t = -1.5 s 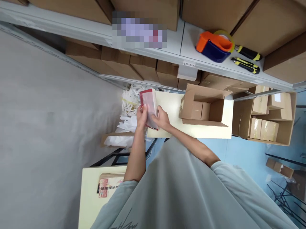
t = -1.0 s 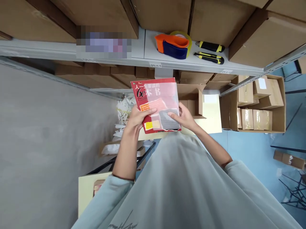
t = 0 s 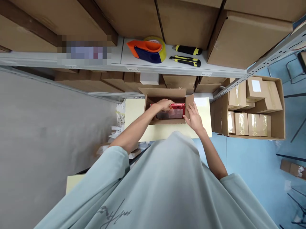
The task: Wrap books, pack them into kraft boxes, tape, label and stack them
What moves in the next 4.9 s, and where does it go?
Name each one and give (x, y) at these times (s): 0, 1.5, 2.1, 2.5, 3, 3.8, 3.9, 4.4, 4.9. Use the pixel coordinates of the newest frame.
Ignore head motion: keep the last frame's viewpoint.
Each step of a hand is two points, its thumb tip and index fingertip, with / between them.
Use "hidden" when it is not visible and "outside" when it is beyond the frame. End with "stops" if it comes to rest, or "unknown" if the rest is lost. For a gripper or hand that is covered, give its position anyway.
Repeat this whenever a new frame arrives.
red book in clear plastic wrap: (171, 111) (163, 105) hidden hidden hidden hidden hidden hidden hidden
kraft cardboard box with white label: (168, 107) (159, 106) (156, 108) (138, 110) (105, 118) stops
orange and blue tape dispenser: (147, 50) (147, 50) (147, 50) (147, 50) (143, 46) (127, 102) (128, 106) (115, 122) (128, 126)
left hand: (169, 112)/(173, 110) (157, 112)/(148, 90) (148, 109)/(152, 110) (145, 106)/(148, 109) (131, 74)/(139, 77) (125, 121)/(128, 116) (119, 121)/(121, 115) (90, 122)/(91, 120) (110, 118)/(112, 121)
right hand: (184, 115)/(184, 107) (182, 110)/(191, 95) (180, 111)/(180, 111) (167, 93)/(168, 87) (147, 56)/(150, 45) (119, 114)/(131, 112) (118, 119)/(132, 114) (125, 136)/(135, 126) (126, 134)/(138, 128)

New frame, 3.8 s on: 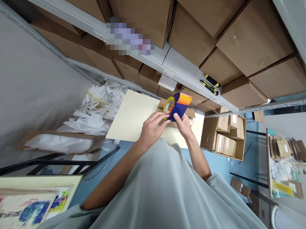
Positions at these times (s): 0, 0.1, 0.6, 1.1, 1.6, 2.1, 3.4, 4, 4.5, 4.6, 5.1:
kraft cardboard box with white label: (179, 114) (179, 114) (179, 114) (179, 114) (179, 114) (179, 114) (176, 114) (175, 116) (173, 116) (173, 116) (159, 119)
orange and blue tape dispenser: (177, 106) (176, 109) (169, 119) (165, 125) (175, 117) (182, 111) (180, 116) (208, 125) (196, 126) (194, 126) (191, 124)
left hand: (170, 120)/(171, 117) (166, 119)/(167, 114) (164, 115)/(162, 113) (161, 115)/(160, 117) (146, 101)/(143, 102) (147, 104)/(144, 107) (157, 112)/(155, 112) (153, 113)/(152, 111) (153, 112)/(153, 112) (155, 112)/(153, 113) (140, 114)/(137, 113)
right hand: (173, 114)/(168, 113) (170, 118)/(168, 115) (166, 133)/(168, 126) (159, 132)/(160, 128) unknown

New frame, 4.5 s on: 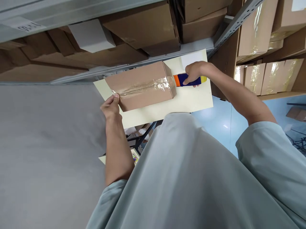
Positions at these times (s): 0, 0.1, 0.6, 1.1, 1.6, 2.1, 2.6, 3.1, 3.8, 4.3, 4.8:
kraft cardboard box with white label: (141, 87) (141, 87) (129, 100) (120, 108) (120, 108) (125, 102) (127, 102) (129, 99) (125, 98) stops
orange and blue tape dispenser: (189, 79) (187, 81) (173, 84) outside outside outside outside outside outside outside outside
left hand: (118, 94)/(117, 94) (119, 93)/(118, 95) (104, 106)/(99, 108) outside (85, 88)/(71, 71) (108, 103)/(106, 105) (110, 101)/(110, 106) (119, 108)/(113, 107) (111, 117)/(106, 106) outside (61, 115)/(52, 98)
right hand: (176, 82)/(187, 81) (173, 83)/(183, 81) (168, 92)/(175, 89) outside outside (141, 99)/(153, 87) (144, 95)/(154, 88) (158, 105)/(159, 97) (161, 103)/(154, 97) outside outside

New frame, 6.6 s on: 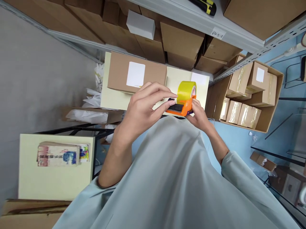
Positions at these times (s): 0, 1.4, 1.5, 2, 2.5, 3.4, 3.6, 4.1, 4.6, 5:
orange and blue tape dispenser: (183, 101) (184, 103) (183, 101) (182, 97) (182, 99) (164, 110) (166, 109) (190, 105) (172, 78) (159, 97)
left hand: (174, 102)/(178, 98) (152, 106)/(152, 107) (153, 104)/(152, 104) (150, 94)/(151, 96) (152, 97)/(144, 98) (143, 92)/(140, 94) (144, 91)/(142, 93) (143, 92)/(141, 94) (141, 92)/(138, 95) (126, 88)/(122, 80)
right hand: (180, 113)/(180, 108) (181, 109)/(186, 107) (180, 108)/(185, 105) (180, 103)/(183, 100) (180, 105)/(183, 102) (167, 113)/(164, 114) (167, 114)/(165, 114) (189, 109)/(188, 107) (177, 82)/(176, 85) (162, 100)/(160, 100)

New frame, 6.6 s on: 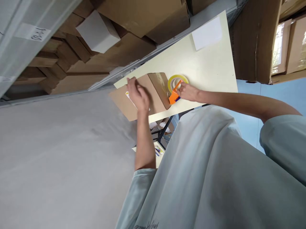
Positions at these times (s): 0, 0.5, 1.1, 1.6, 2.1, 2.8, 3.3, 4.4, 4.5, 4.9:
kraft cardboard box with white label: (141, 96) (143, 101) (148, 96) (149, 93) (148, 95) (143, 106) (131, 126) (144, 95) (147, 94) (149, 92)
orange and blue tape dispenser: (177, 88) (193, 96) (184, 66) (186, 75) (188, 65) (169, 62) outside hidden hidden hidden
left hand: (140, 86)/(137, 78) (163, 88)/(159, 84) (175, 99)/(171, 94) (178, 107)/(176, 103) (181, 102)/(177, 102) (179, 102)/(179, 100) unknown
right hand: (183, 92)/(178, 92) (199, 99)/(192, 97) (194, 73)/(193, 76) (195, 75)/(197, 79) (193, 72)/(198, 68) (169, 74)/(175, 66) outside (175, 82)/(175, 72) (183, 92)/(182, 84) (177, 101)/(173, 95)

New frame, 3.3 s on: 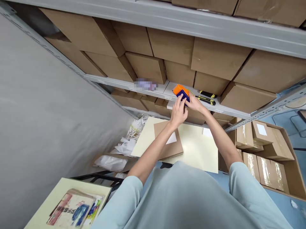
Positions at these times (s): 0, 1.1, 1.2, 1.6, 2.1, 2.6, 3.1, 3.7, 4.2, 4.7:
kraft cardboard box with white label: (168, 140) (173, 135) (174, 135) (174, 135) (172, 136) (170, 139) (177, 131) (177, 140) (178, 140) (180, 135)
left hand: (185, 108)/(186, 98) (180, 144)/(177, 136) (180, 143)/(177, 136) (181, 143)/(178, 136) (182, 143)/(177, 136) (176, 119)/(170, 124) (165, 122)/(164, 125) (168, 136)/(163, 136) unknown
right hand: (184, 99)/(183, 95) (189, 140)/(189, 136) (189, 148)/(188, 145) (184, 150)/(180, 147) (186, 148)/(182, 147) (187, 150)/(180, 152) (196, 138)/(196, 135) (192, 137)/(197, 139) (199, 148)/(200, 144) unknown

